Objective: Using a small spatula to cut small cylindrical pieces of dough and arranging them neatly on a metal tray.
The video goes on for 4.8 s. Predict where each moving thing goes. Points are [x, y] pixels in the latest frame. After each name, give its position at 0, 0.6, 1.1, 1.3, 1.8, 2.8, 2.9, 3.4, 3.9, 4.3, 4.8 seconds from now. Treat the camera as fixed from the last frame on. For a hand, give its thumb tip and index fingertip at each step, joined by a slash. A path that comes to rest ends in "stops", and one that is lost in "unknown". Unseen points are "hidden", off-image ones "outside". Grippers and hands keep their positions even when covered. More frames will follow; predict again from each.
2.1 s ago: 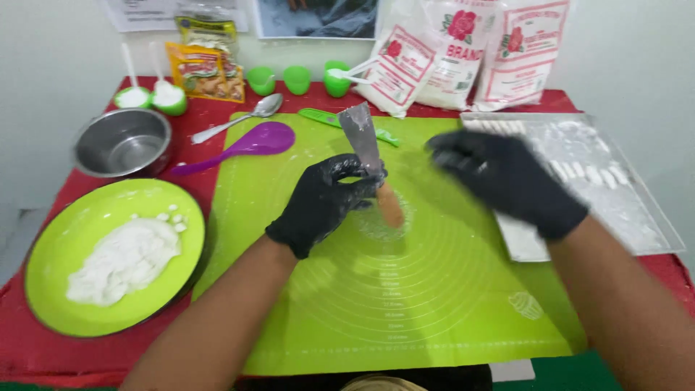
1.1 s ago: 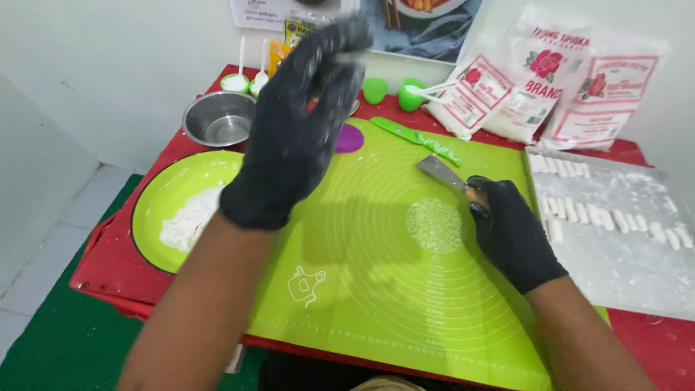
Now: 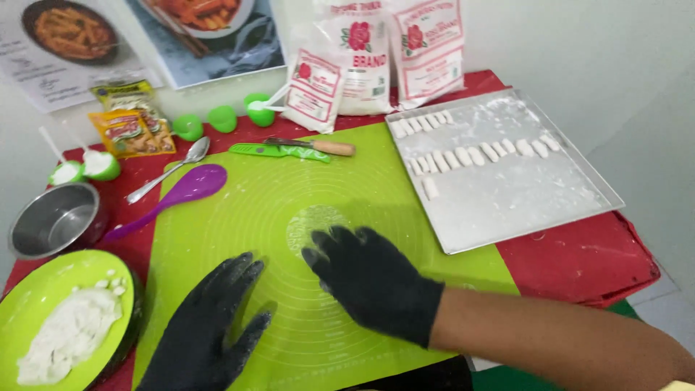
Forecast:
small white dough cylinder: [441, 161] [441, 161] [441, 161] [441, 161] [441, 161] [438, 156] [438, 156] [435, 152] [431, 148] [430, 145] [428, 142]
right hand: [323, 280]/[306, 251] [344, 285]/[332, 252] [459, 148]/[446, 130] [462, 167]/[442, 138] [451, 174]/[437, 146] [448, 168]/[433, 147] [446, 172]/[431, 145] [445, 167]/[433, 141] [442, 153]/[432, 131] [442, 145]/[437, 130] [429, 148]/[436, 142]

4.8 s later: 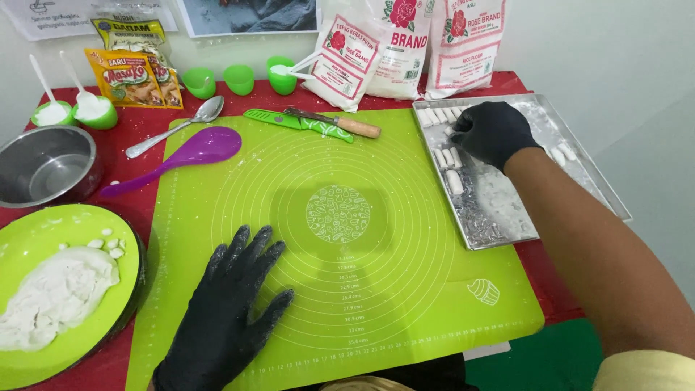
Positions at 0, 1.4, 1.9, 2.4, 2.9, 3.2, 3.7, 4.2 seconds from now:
small metal spatula with wooden handle: [332, 121] [332, 121] [332, 121] [332, 121] [332, 121] [332, 121] [327, 120] [343, 109]
small white dough cylinder: [453, 134] [482, 112] stops
right hand: [453, 140]/[460, 136] [489, 109]/[497, 112] [487, 111]/[495, 116] [505, 109]/[496, 109] [503, 115]/[496, 114] [434, 102]/[430, 94] [331, 136]/[326, 118] [352, 122]/[352, 113]

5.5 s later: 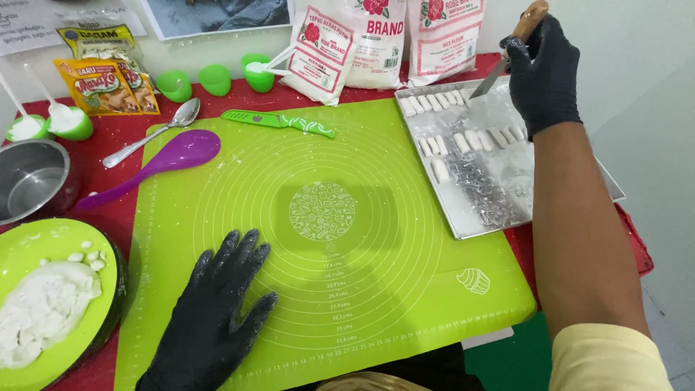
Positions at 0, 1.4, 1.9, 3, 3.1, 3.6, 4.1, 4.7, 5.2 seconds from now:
small metal spatula with wooden handle: [506, 56] [503, 65] [502, 57] [392, 93] [407, 80] [481, 39] [453, 106] [332, 123] [329, 131]
left hand: [271, 301]/[268, 251] [272, 301]/[268, 251] [268, 299]/[267, 250] [136, 193]/[156, 184] [66, 220]/[75, 200] [63, 237]/[49, 202] [360, 184]/[356, 126] [344, 140]/[357, 136] [353, 138]/[353, 137]
right hand: [511, 41]/[520, 34] [510, 52]/[519, 50] [512, 35]/[525, 41] [415, 70]/[411, 88] [439, 57]/[420, 70] [512, 18]/[513, 10] [454, 86]/[462, 66] [486, 135]/[477, 106] [466, 151]/[460, 127]

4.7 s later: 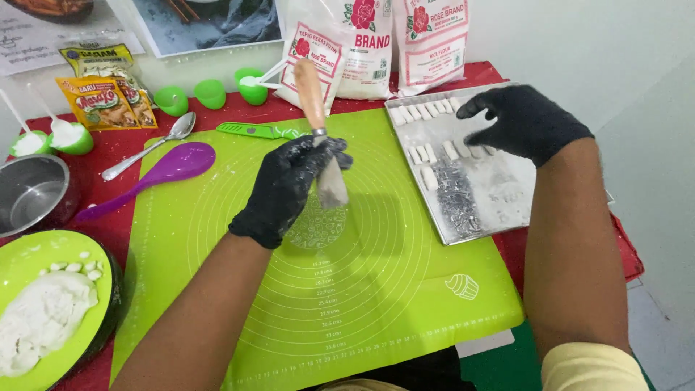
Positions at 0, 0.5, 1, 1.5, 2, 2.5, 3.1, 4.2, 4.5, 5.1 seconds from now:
small metal spatula with wooden handle: [319, 134] [317, 142] [319, 143] [320, 142] [320, 142] [318, 143] [318, 142] [325, 145] stops
small white dough cylinder: [451, 150] [447, 146] [440, 137] [440, 127] [465, 99] [466, 99] [467, 101] [461, 102] stops
small white dough cylinder: [463, 149] [463, 149] [463, 149] [463, 149] [463, 149] [463, 149] [463, 149] [463, 149] [460, 145] [448, 139]
left hand: [330, 150]/[344, 146] [340, 148]/[341, 147] [341, 147]/[344, 149] [343, 147]/[345, 150] [329, 153]/[340, 147] [325, 156]/[338, 149] [325, 156]/[339, 149] [332, 158]/[346, 153] [333, 159]/[346, 153] [345, 157]/[351, 160]
right hand: [474, 142]/[464, 114] [455, 158]/[450, 134] [449, 148]/[440, 123] [439, 139]/[442, 124] [459, 99]/[465, 86] [466, 101]/[473, 91] [470, 94]/[476, 85] [469, 160]/[453, 131] [466, 155]/[450, 131] [454, 150]/[438, 127]

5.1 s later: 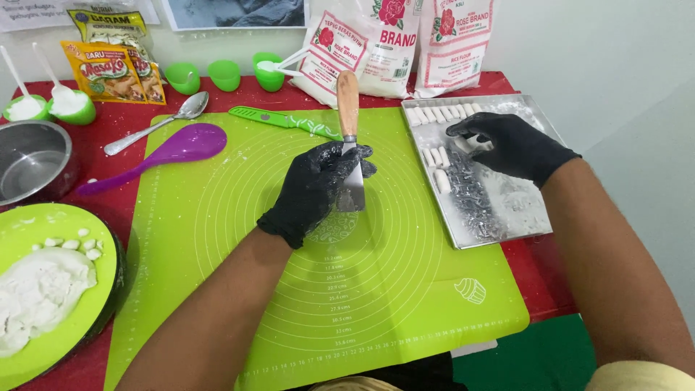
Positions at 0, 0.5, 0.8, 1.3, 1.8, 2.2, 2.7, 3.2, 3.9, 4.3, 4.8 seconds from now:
small metal spatula with wooden handle: [350, 141] [347, 141] [338, 143] [346, 134] [343, 127] [364, 138] [370, 150] [357, 141] stops
small white dough cylinder: [463, 144] [464, 144] [432, 119] [117, 216] [66, 232] stops
small white dough cylinder: [444, 156] [444, 156] [444, 156] [444, 156] [444, 156] [444, 156] [444, 156] [446, 154] [443, 143] stops
left hand: [371, 154]/[374, 157] [370, 154]/[370, 158] [345, 154]/[357, 153] [309, 152]/[314, 146] [306, 142]/[315, 142] [362, 157]/[380, 149] [366, 165]/[382, 160] [371, 152]/[373, 148] stops
right hand: [469, 156]/[455, 132] [461, 151]/[457, 135] [442, 107]/[420, 101] [97, 238]/[81, 204] [40, 175]/[10, 148] [404, 63]/[413, 19] [459, 128]/[458, 115] [451, 171]/[448, 145] [458, 149]/[451, 134] [445, 151]/[449, 136] [447, 150]/[446, 129]

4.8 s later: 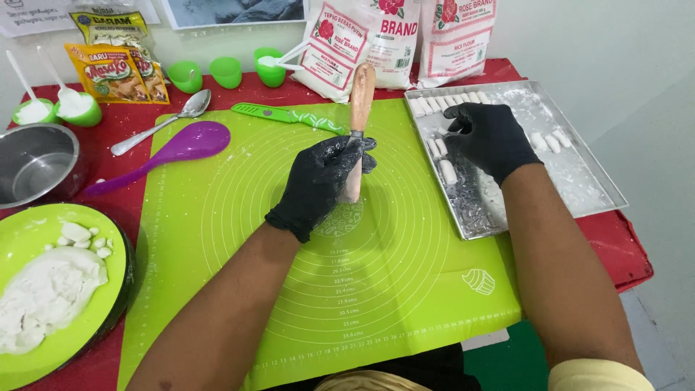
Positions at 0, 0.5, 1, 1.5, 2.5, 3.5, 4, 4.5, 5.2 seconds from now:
small white dough cylinder: [447, 130] [457, 115] [498, 94] [494, 93] [492, 97] stops
small white dough cylinder: [442, 147] [442, 147] [442, 147] [442, 147] [442, 147] [442, 147] [440, 143] [437, 138] [517, 92]
left hand: [371, 141]/[371, 139] [371, 141]/[372, 140] [368, 143]/[368, 142] [366, 141]/[368, 139] [355, 145]/[367, 141] [367, 141]/[369, 141] [364, 141]/[370, 141] [364, 140]/[369, 140] [355, 144]/[368, 142]
right hand: [451, 141]/[450, 119] [456, 118]/[459, 101] [500, 98]/[504, 83] [501, 93]/[500, 85] [500, 97]/[495, 87] [454, 151]/[440, 128] [437, 156]/[429, 132] [434, 152]/[427, 127] [516, 105]/[503, 77]

